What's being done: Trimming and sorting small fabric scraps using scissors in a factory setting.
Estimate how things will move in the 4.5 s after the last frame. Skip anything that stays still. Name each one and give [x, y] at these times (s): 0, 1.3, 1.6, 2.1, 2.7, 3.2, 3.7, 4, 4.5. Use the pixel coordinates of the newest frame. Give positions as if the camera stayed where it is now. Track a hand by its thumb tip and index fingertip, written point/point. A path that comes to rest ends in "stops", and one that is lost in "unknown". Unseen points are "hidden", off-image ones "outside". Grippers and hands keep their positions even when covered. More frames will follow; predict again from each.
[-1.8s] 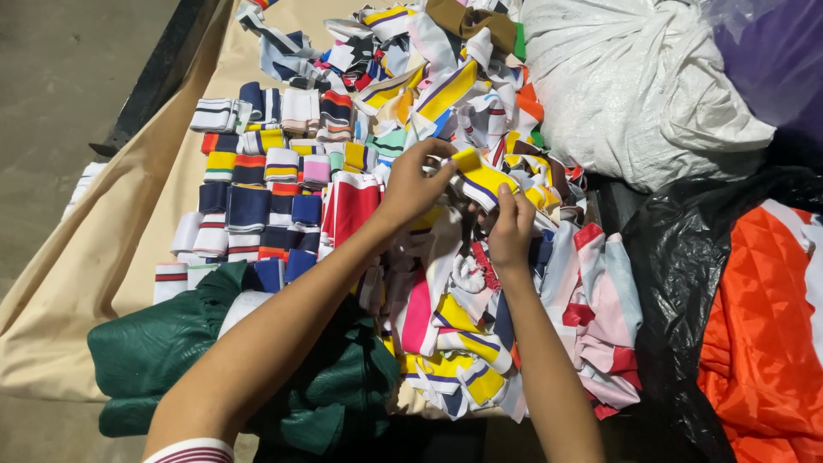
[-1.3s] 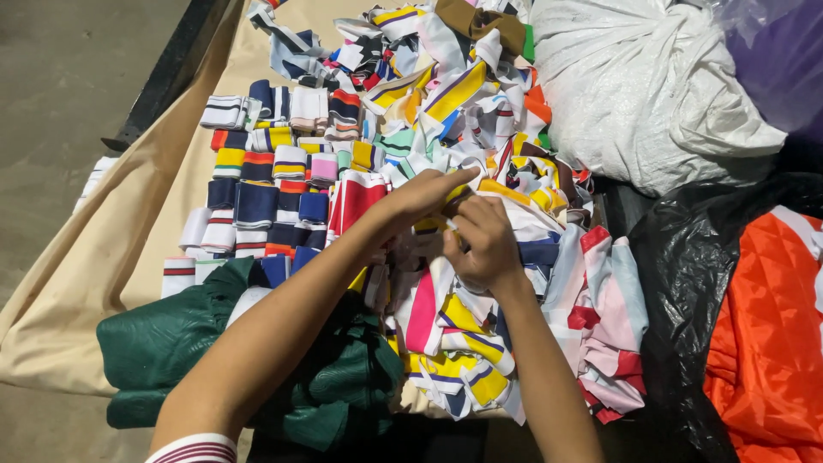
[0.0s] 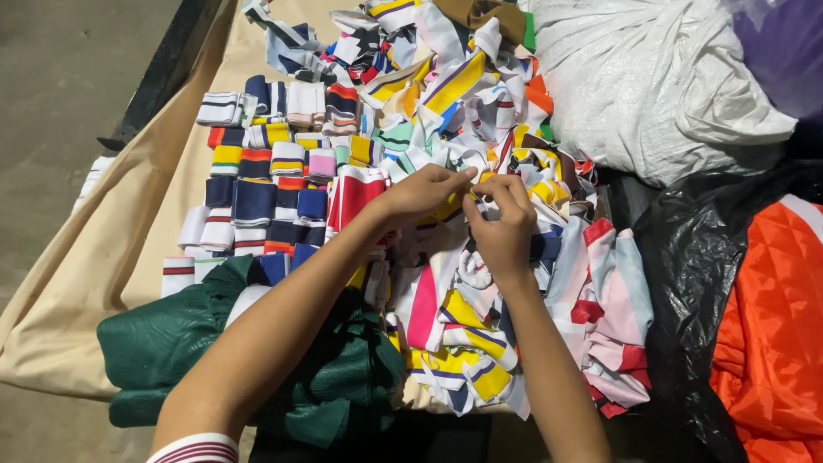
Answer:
yellow and white fabric strip with navy stripe: [460, 197] [278, 252] [300, 260] [302, 268] [305, 257] stops
left hand: [474, 171]/[469, 204] [547, 236]/[524, 229] [524, 249]/[517, 236] [524, 253]/[514, 239] [534, 204]/[529, 191] [494, 231]/[498, 200] [464, 215]/[462, 187] [454, 201]/[452, 161] [445, 195]/[443, 187]
right hand: [469, 193]/[474, 190] [277, 246]/[265, 232] [295, 248]/[293, 232] [296, 256]/[295, 241] [439, 197]/[445, 190] [500, 211]/[501, 207] [484, 208]/[492, 213] [469, 219]/[487, 212] [473, 226]/[498, 235]

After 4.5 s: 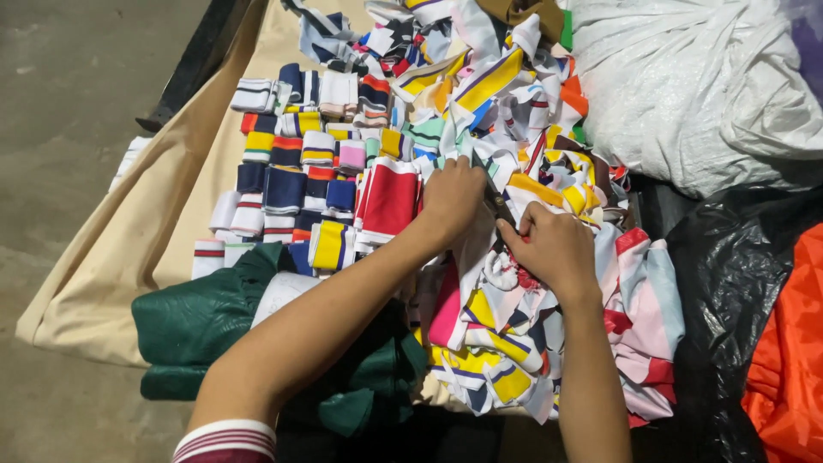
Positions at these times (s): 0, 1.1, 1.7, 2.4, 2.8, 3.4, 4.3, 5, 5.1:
mint green and white fabric strip with black stripe: [441, 144] [489, 167] [513, 185] [545, 212] [520, 209] [529, 206] [530, 189] [532, 207] [531, 207]
left hand: [472, 190]/[471, 182] [558, 203]/[529, 226] [518, 148]/[513, 164] [531, 241]/[521, 229] [506, 175]/[499, 186] [532, 176]/[513, 168] [535, 171]/[532, 145] [532, 198]/[526, 180] [525, 202]/[524, 196]
right hand: [501, 224]/[525, 235] [541, 192]/[518, 192] [531, 236]/[516, 237] [584, 186]/[563, 180] [572, 230]/[529, 215] [529, 213]/[510, 214] [530, 197]/[523, 203] [540, 197]/[559, 188] [544, 194]/[569, 179]

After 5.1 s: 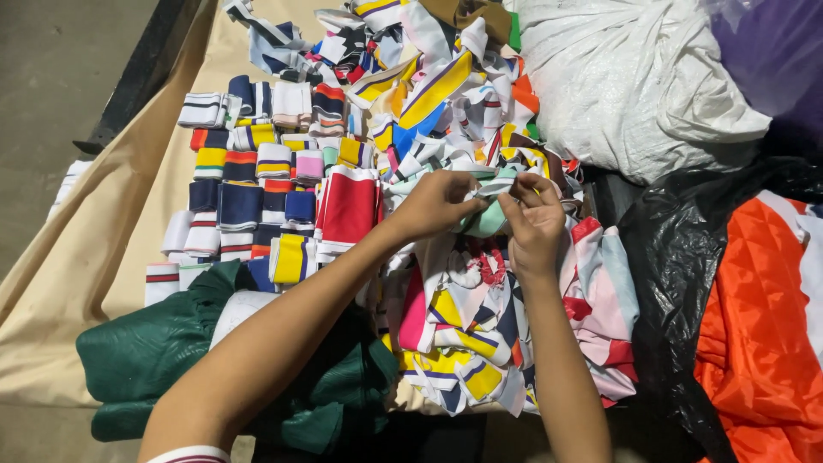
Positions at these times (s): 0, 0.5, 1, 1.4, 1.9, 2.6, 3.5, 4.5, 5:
mint green and white fabric strip with black stripe: [489, 206] [486, 197] [482, 212] [465, 216] [455, 200] [455, 189] [467, 192] [465, 191] [445, 195]
left hand: [483, 202]/[481, 196] [497, 183]/[496, 177] [497, 194]/[472, 203] [465, 178]/[476, 157] [444, 135]/[446, 132] [449, 128]/[445, 163] [469, 177]/[468, 177] [493, 199]/[484, 225] [465, 146]/[463, 140]
right hand: [499, 193]/[521, 176] [519, 190]/[528, 185] [508, 195]/[506, 194] [449, 225]/[460, 230] [472, 177]/[472, 199] [492, 185]/[475, 193] [524, 164]/[504, 162] [499, 165]/[488, 159] [454, 215]/[446, 213]

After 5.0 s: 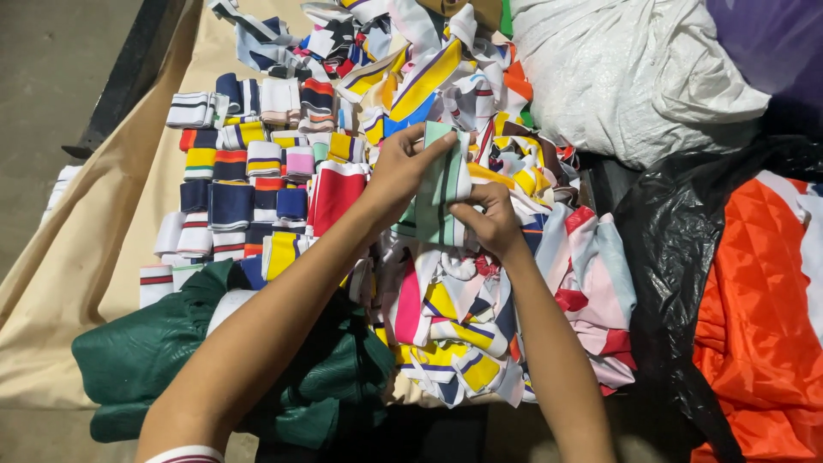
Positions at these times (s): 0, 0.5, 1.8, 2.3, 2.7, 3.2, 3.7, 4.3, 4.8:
mint green and white fabric strip with black stripe: [440, 186] [460, 147] [425, 172] [430, 175] [435, 183] [432, 185] [442, 197] [434, 182] [442, 192]
left hand: [458, 136]/[456, 129] [475, 170]/[480, 154] [428, 117]/[423, 128] [438, 133]/[437, 115] [446, 130]/[451, 122] [428, 135]/[438, 127] [446, 155]/[457, 131] [422, 132]/[437, 120] [459, 149]/[457, 130]
right hand: [450, 206]/[441, 205] [469, 200]/[457, 205] [450, 127]/[434, 138] [482, 133]/[473, 135] [475, 133]/[467, 130] [468, 151]/[462, 148] [472, 144]/[464, 140] [459, 136]/[459, 138] [470, 134]/[472, 141]

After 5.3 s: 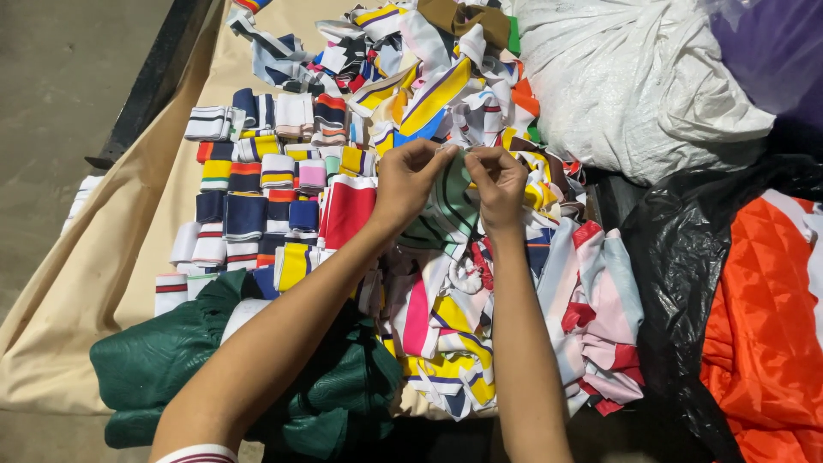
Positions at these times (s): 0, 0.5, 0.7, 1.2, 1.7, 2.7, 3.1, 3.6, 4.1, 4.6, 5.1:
mint green and white fabric strip with black stripe: [445, 203] [444, 205] [441, 206] [445, 204] [423, 174] [431, 161] [431, 162] [434, 152] [410, 171] [419, 180] [440, 181]
left hand: [456, 148]/[456, 150] [460, 149]/[456, 147] [453, 145]/[450, 142] [460, 156]/[458, 145] [394, 113]/[398, 111] [309, 103]/[327, 108] [308, 107]/[321, 110] [306, 99]/[316, 99] [314, 86]/[343, 84] [335, 85]/[357, 119] [430, 130]/[435, 149]
right hand: [468, 155]/[471, 157] [462, 156]/[476, 143] [467, 156]/[476, 147] [474, 151]/[480, 142] [442, 182]/[445, 192] [523, 176]/[525, 164] [549, 196]/[562, 210] [557, 187]/[564, 180] [513, 175]/[513, 166] [512, 177]/[507, 165] [472, 182]/[475, 164]

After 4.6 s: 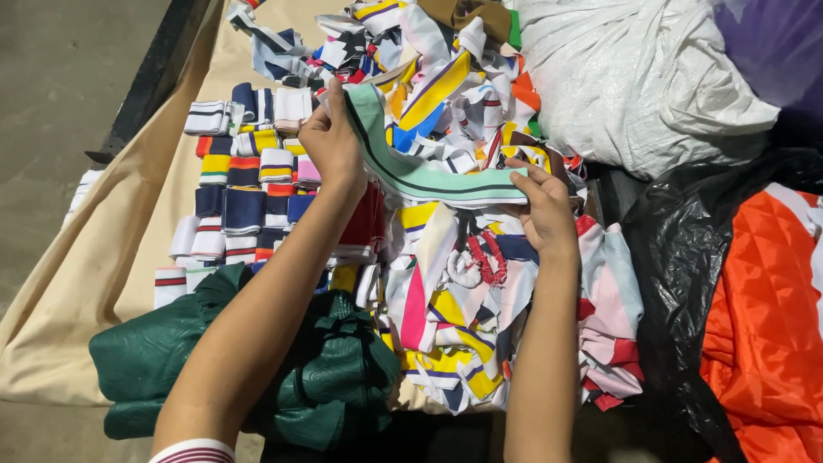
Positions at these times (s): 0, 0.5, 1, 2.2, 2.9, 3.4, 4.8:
mint green and white fabric strip with black stripe: [418, 176] [440, 177] [469, 192] [507, 210] [493, 183] [467, 187] [461, 178]
left hand: [334, 82]/[356, 115] [429, 126]/[434, 145] [479, 178]/[479, 172] [461, 220]/[456, 216] [440, 166]/[431, 158] [461, 185]/[461, 163] [450, 178]/[444, 153]
right hand: [512, 174]/[507, 161] [471, 179]/[475, 160] [486, 178]/[491, 158] [547, 178]/[548, 154] [561, 171]/[564, 160] [478, 179]/[490, 162] [471, 171]/[483, 170]

